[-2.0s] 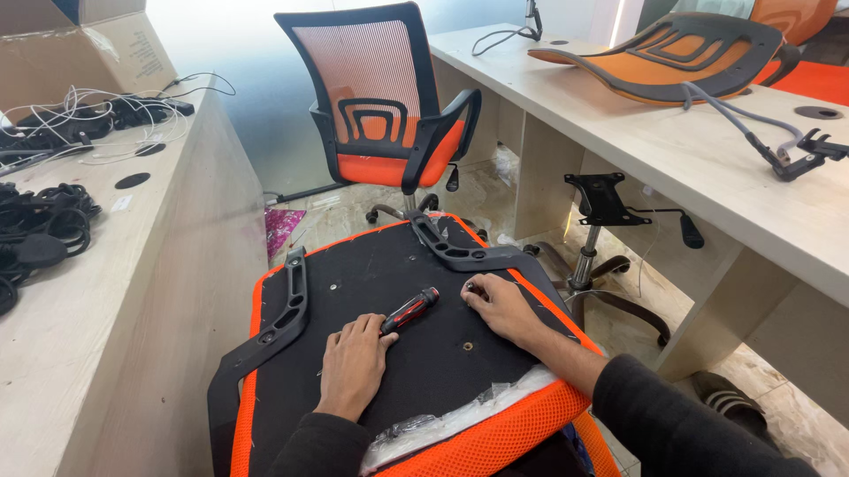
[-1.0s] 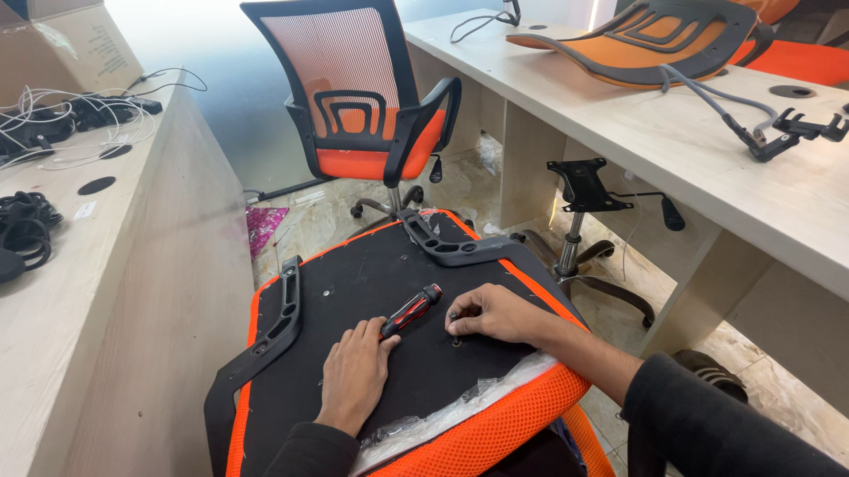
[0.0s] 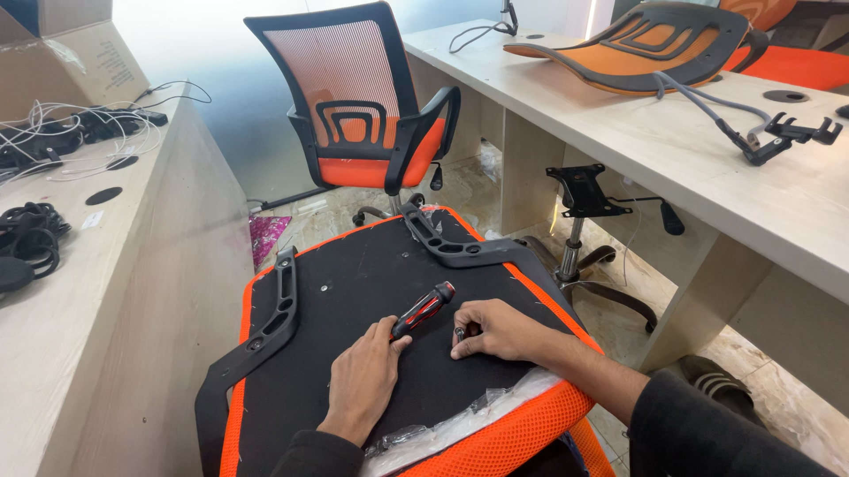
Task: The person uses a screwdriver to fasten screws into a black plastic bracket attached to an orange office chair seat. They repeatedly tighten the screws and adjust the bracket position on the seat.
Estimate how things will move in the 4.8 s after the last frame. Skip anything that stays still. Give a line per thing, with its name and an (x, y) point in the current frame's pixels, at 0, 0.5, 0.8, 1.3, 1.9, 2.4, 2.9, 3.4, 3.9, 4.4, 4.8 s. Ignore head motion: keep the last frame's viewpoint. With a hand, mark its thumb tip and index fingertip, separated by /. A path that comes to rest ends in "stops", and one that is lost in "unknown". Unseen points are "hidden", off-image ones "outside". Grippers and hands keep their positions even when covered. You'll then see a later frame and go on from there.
red and black screwdriver: (415, 314) (406, 316) (404, 319) (425, 322) (431, 320) (413, 319) (394, 262) (444, 245) (433, 245) (439, 250) (440, 251)
left hand: (408, 339)/(393, 327) (400, 338)/(386, 325) (399, 340)/(387, 327) (416, 342)/(404, 326) (422, 340)/(408, 325) (406, 338)/(394, 325) (400, 283)/(386, 260) (444, 268)/(436, 243) (452, 339)/(445, 332) (453, 338)/(448, 338) (452, 339)/(453, 337)
right hand: (455, 359)/(464, 345) (449, 353)/(455, 341) (449, 356)/(459, 338) (460, 357)/(463, 347) (461, 361)/(465, 350) (454, 360)/(456, 348) (424, 338)/(412, 308) (430, 291)/(423, 301) (440, 288)/(436, 294) (439, 296)/(438, 297) (440, 297)/(437, 295)

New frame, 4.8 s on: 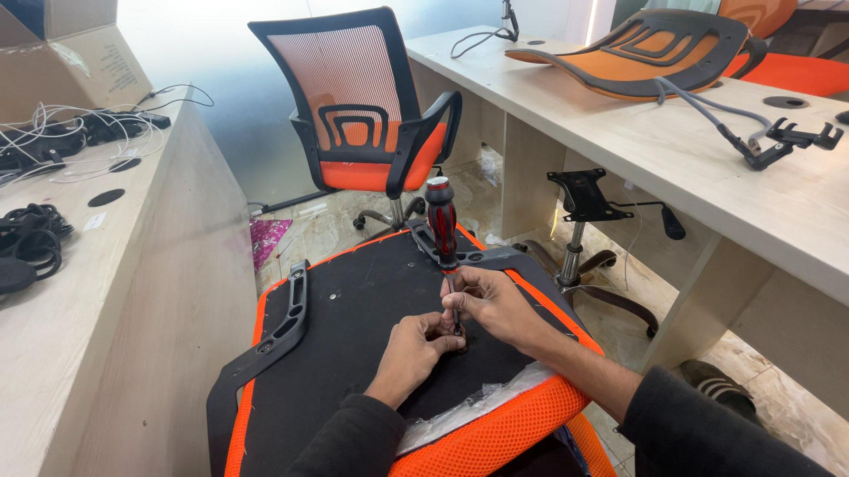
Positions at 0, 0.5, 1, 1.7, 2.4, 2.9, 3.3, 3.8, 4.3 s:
red and black screwdriver: (446, 252) (438, 259) (436, 263) (431, 262) (432, 260) (437, 259) (439, 260) (440, 265) (445, 265)
left hand: (459, 341)/(459, 339) (460, 326)/(460, 317) (457, 327)/(457, 319) (459, 324)/(466, 316) (455, 327)/(454, 320) (460, 330)/(457, 325) (463, 329)/(457, 326) (464, 330)/(459, 324) (467, 329)/(468, 324)

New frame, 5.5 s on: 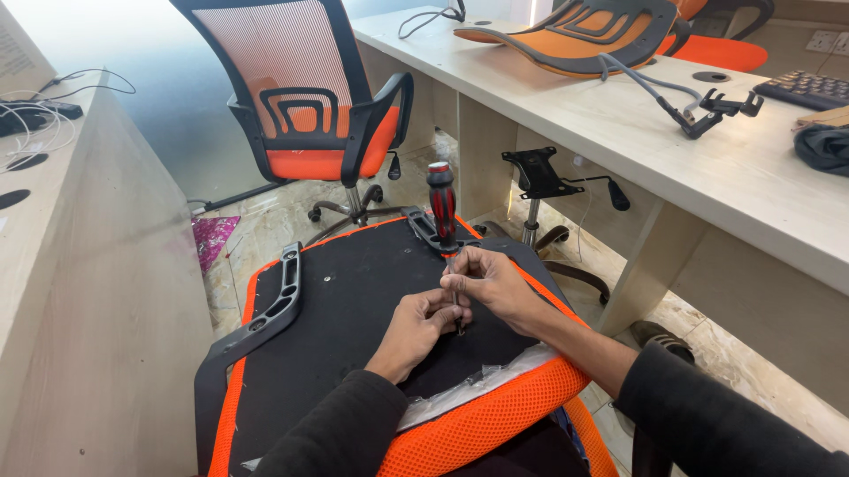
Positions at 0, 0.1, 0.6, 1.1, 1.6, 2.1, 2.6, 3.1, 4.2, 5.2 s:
red and black screwdriver: (447, 237) (438, 236) (427, 240) (429, 239) (430, 243) (431, 240) (426, 240) (423, 240) (430, 241) (434, 236)
right hand: (444, 278)/(447, 277) (448, 272)/(436, 275) (436, 274)/(426, 278) (438, 271)/(428, 279) (438, 274)/(430, 279) (442, 270)/(435, 276) stops

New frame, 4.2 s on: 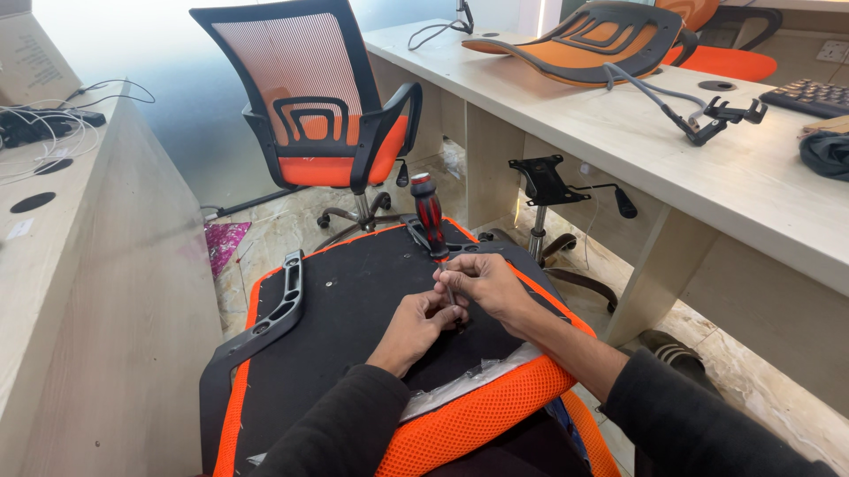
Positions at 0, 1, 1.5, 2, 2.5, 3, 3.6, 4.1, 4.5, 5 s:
left hand: (458, 309)/(465, 306) (461, 305)/(466, 307) (462, 307)/(466, 307) (459, 307)/(466, 304) (463, 313)/(459, 307) (462, 313)/(455, 310) (381, 269)/(397, 264) (355, 274)/(369, 270) (355, 278)/(364, 275) (457, 311)/(442, 305)

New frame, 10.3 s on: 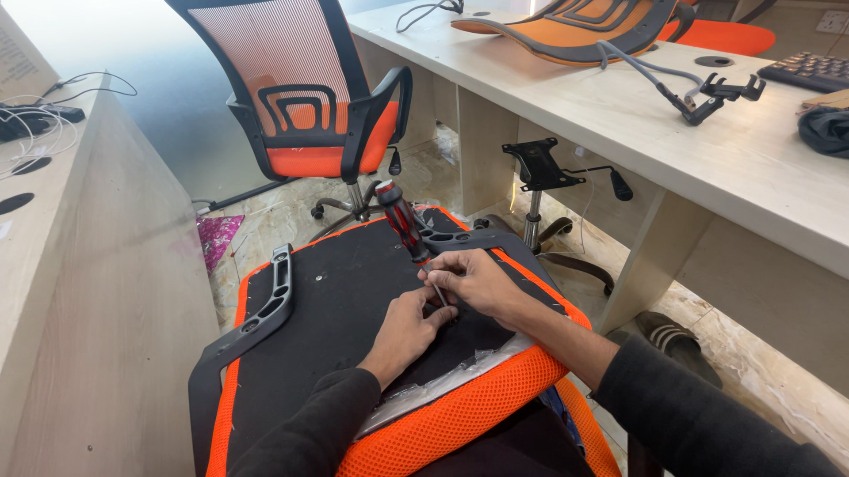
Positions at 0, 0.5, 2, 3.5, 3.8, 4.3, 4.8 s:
right hand: (428, 277)/(422, 279) (430, 278)/(429, 281) (425, 284)/(423, 287) (424, 283)/(438, 285) (426, 277)/(430, 275) (419, 262)/(437, 254) (424, 256)/(434, 256)

